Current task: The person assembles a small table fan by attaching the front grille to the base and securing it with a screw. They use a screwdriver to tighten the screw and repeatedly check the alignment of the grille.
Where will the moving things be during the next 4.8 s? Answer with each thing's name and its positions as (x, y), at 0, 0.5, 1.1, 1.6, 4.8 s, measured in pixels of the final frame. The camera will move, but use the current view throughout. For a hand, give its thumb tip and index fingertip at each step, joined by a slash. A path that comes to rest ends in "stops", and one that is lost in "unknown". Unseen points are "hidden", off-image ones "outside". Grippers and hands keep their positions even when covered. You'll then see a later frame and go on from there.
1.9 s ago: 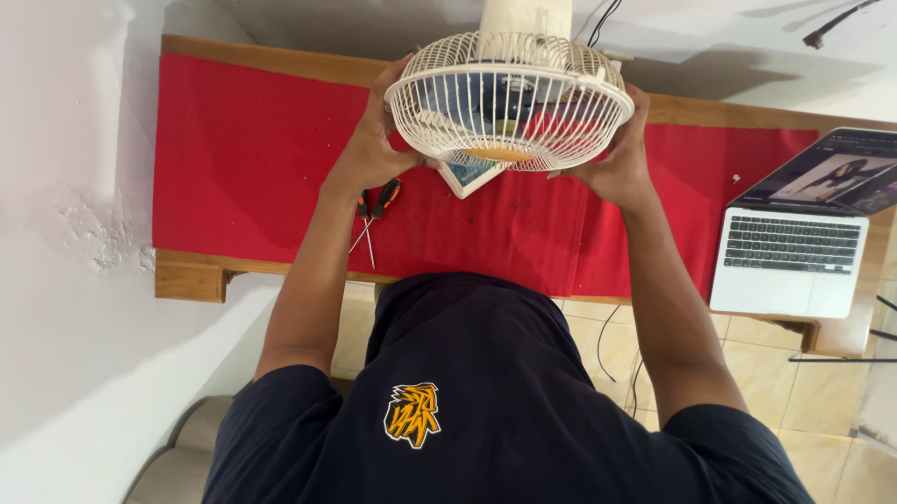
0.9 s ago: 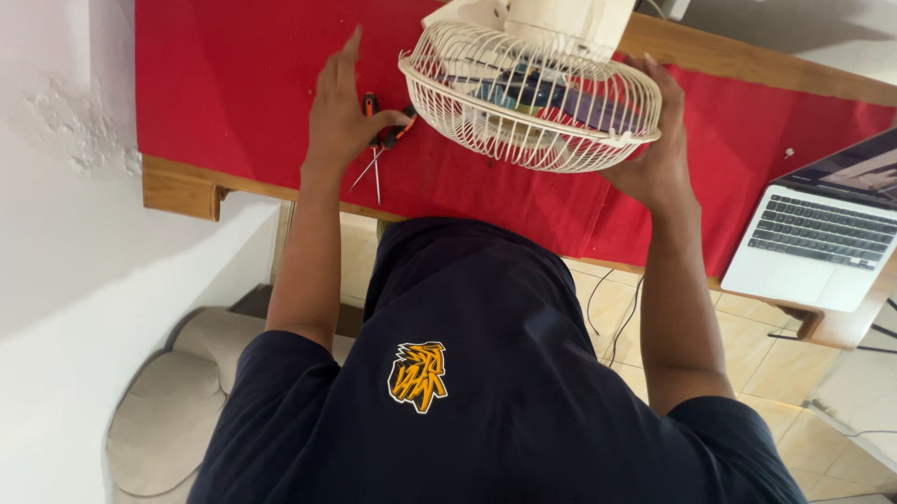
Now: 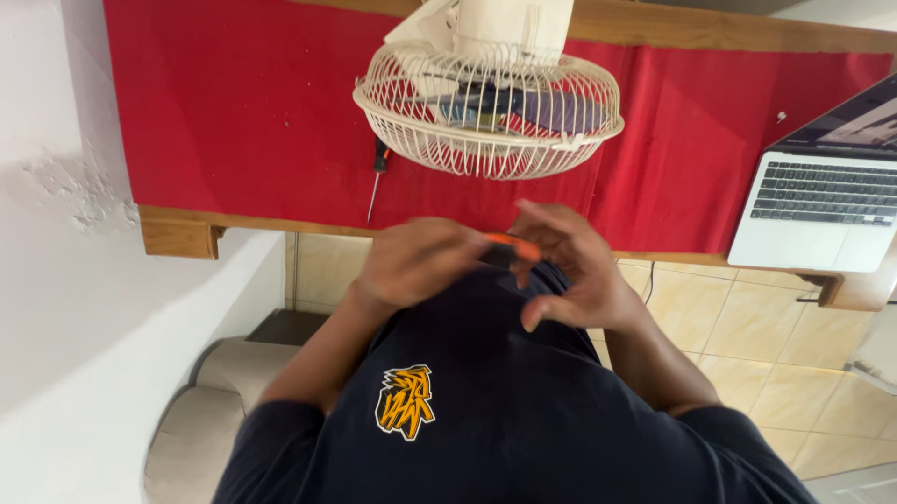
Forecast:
screwdriver with black and orange handle: (502, 248) (757, 135) (741, 141) (744, 148) hidden
left hand: (466, 251)/(466, 233) (549, 160)/(551, 100) (559, 148)/(579, 102) (567, 149)/(568, 121) (516, 166)/(501, 48)
right hand: (522, 301)/(518, 231) outside/(880, 137) (856, 159)/(868, 128) (828, 174)/(863, 144) unknown

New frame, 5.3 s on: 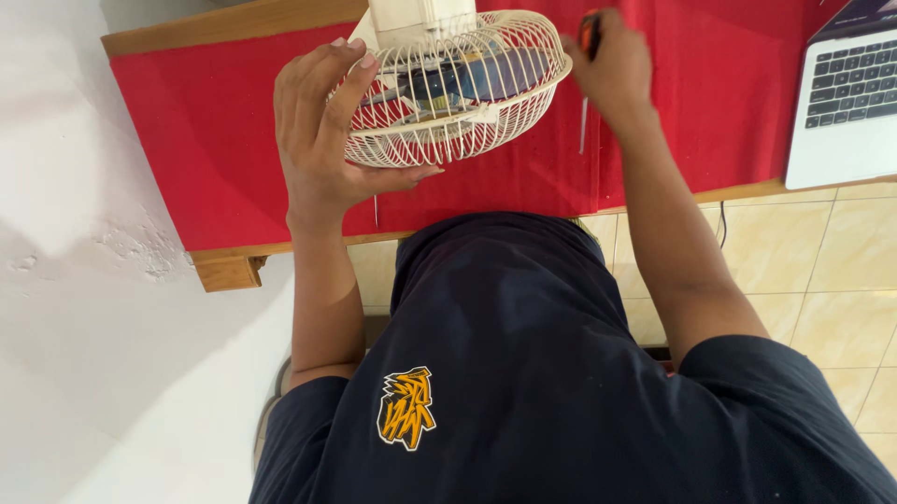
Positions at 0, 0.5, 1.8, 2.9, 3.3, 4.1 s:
small white table fan with wire grille: (442, 81) (446, 80) (442, 71) (443, 66) (449, 65) (455, 65)
screwdriver with black and orange handle: (587, 73) (557, 131) stops
left hand: (445, 166)/(371, 65) (446, 161)/(370, 67) (442, 157)/(360, 64) (451, 150)/(361, 45) (458, 150)/(364, 43) (463, 154)/(371, 36)
right hand: (577, 41)/(594, 28) (494, 98)/(530, 7) (502, 70)/(499, 48) (515, 36)/(498, 32) (509, 60)/(488, 58) (503, 59)/(501, 31)

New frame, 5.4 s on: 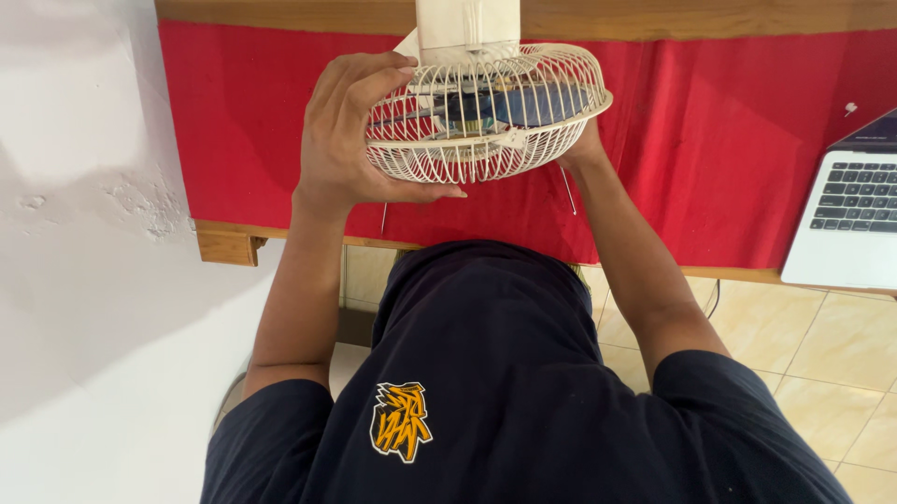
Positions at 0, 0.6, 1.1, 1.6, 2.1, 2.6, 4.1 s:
small white table fan with wire grille: (481, 99) (480, 105) (474, 102) (477, 102) (481, 102) (482, 107) (307, 351)
left hand: (467, 190)/(403, 77) (468, 195)/(410, 78) (465, 188)/(398, 71) (465, 190)/(397, 75) (461, 194)/(390, 81) (454, 218)/(393, 99) (366, 451)/(302, 251)
right hand: (551, 88)/(540, 77) (549, 86)/(538, 76) (533, 105)/(521, 94) (530, 99)/(508, 91) (528, 94)/(508, 87) (553, 106)/(534, 87) (494, 426)/(408, 288)

